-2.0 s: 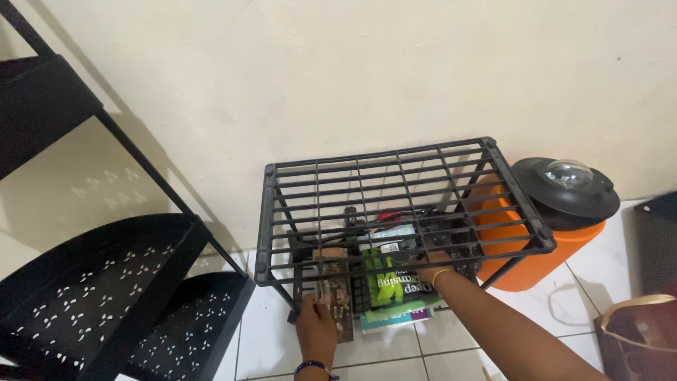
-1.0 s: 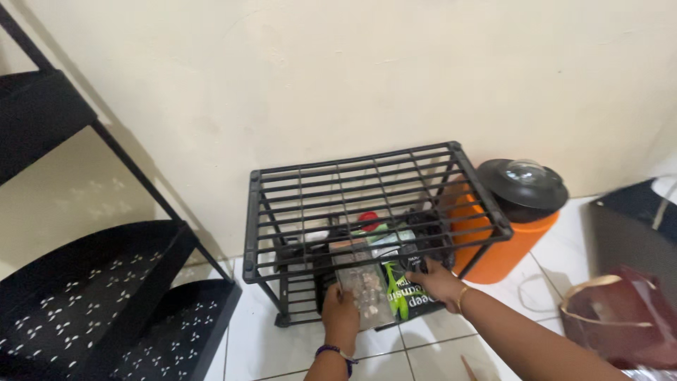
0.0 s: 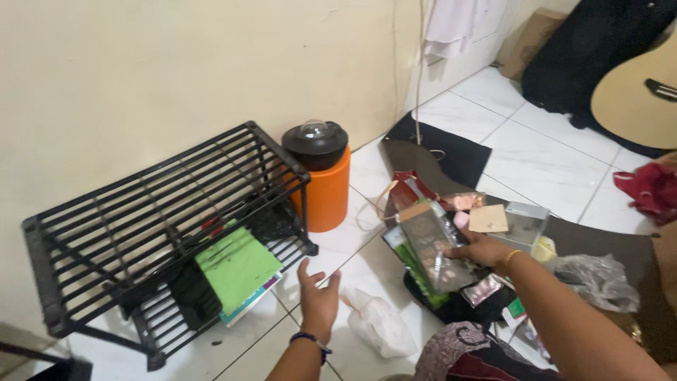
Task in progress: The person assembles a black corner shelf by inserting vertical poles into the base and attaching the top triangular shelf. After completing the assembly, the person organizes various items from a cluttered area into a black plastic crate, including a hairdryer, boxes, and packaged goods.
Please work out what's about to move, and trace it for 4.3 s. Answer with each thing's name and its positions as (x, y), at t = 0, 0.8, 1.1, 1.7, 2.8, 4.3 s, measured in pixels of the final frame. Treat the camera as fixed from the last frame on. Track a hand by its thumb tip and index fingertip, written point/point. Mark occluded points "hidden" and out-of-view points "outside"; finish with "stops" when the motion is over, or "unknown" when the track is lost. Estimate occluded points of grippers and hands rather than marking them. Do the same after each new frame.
brown and clear flat packet: (434, 248) (483, 276) (469, 278) hidden hidden (402, 308)
green and black cleansing pouch: (413, 262) (458, 282) (437, 287) stops
stack of books with green cover: (239, 270) (239, 270) (239, 270) (222, 289) (225, 288) (478, 228)
black smartphone: (194, 294) (194, 294) (194, 294) (190, 320) (201, 307) (431, 234)
left hand: (339, 273)/(306, 258) (308, 288)/(282, 279) (273, 302)/(250, 301) (196, 341)/(174, 348) (223, 318)/(204, 327) (406, 255)/(393, 238)
right hand: (446, 255)/(447, 244) (486, 268)/(498, 254) (446, 252)/(455, 232) (264, 279)/(272, 263) (261, 295)/(260, 283) (497, 250)/(495, 231)

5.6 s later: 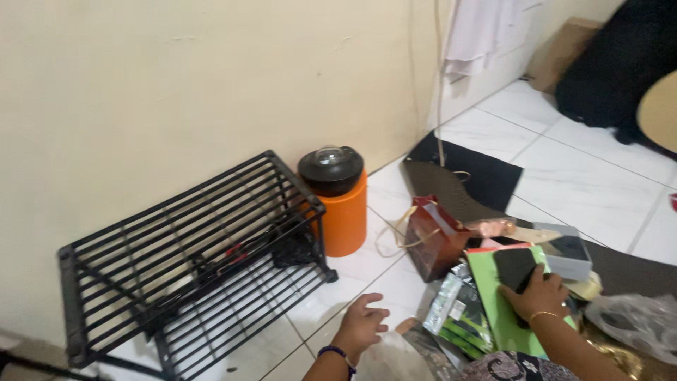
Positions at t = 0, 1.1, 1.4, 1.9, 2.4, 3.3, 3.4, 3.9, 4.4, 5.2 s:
black smartphone: (520, 284) hidden hidden hidden (503, 284) stops
black plastic parcel with white label: (295, 248) (294, 250) (295, 258) (289, 251) (299, 285) (306, 271) (308, 270) (327, 274) (349, 296) (266, 346)
left hand: (383, 314)/(382, 298) (230, 357)/(230, 340) (223, 363)/(222, 351) (243, 337)/(241, 331) (275, 301)/(281, 290) (292, 284)/(297, 273) (291, 283)/(301, 271) (314, 288)/(323, 281) (321, 298)/(312, 304) (250, 347)/(254, 346)
right hand: (499, 291)/(541, 265) (296, 265)/(292, 246) (301, 259)/(294, 240) (288, 272)/(285, 260) (320, 259)/(317, 259) (330, 313)/(316, 302) (327, 319)/(314, 300) (349, 325)/(333, 268) (356, 293)/(354, 286) (303, 331)/(298, 307)

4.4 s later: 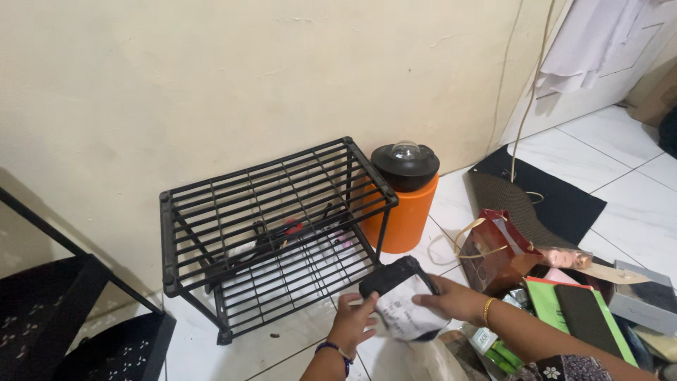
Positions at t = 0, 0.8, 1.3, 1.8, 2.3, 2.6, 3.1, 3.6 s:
black plastic parcel with white label: (403, 301) (305, 329) (299, 344) (291, 340) (290, 324) (307, 315) (387, 298) (410, 309)
small white and pink packet: (342, 244) (342, 244) (333, 238) (331, 252) (353, 323) (382, 304) (390, 302) (419, 314)
left hand: (375, 295)/(361, 299) (290, 325)/(292, 325) (283, 344)/(276, 342) (275, 339)/(278, 333) (278, 324)/(284, 325) (300, 317)/(303, 312) (382, 287)/(385, 280) (408, 305)/(403, 289)
right hand: (414, 299)/(409, 291) (344, 323)/(340, 298) (332, 301)/(331, 280) (338, 317)/(336, 298) (381, 371)/(373, 356) (418, 295)/(414, 291) (408, 344)/(402, 341) (428, 309)/(417, 303)

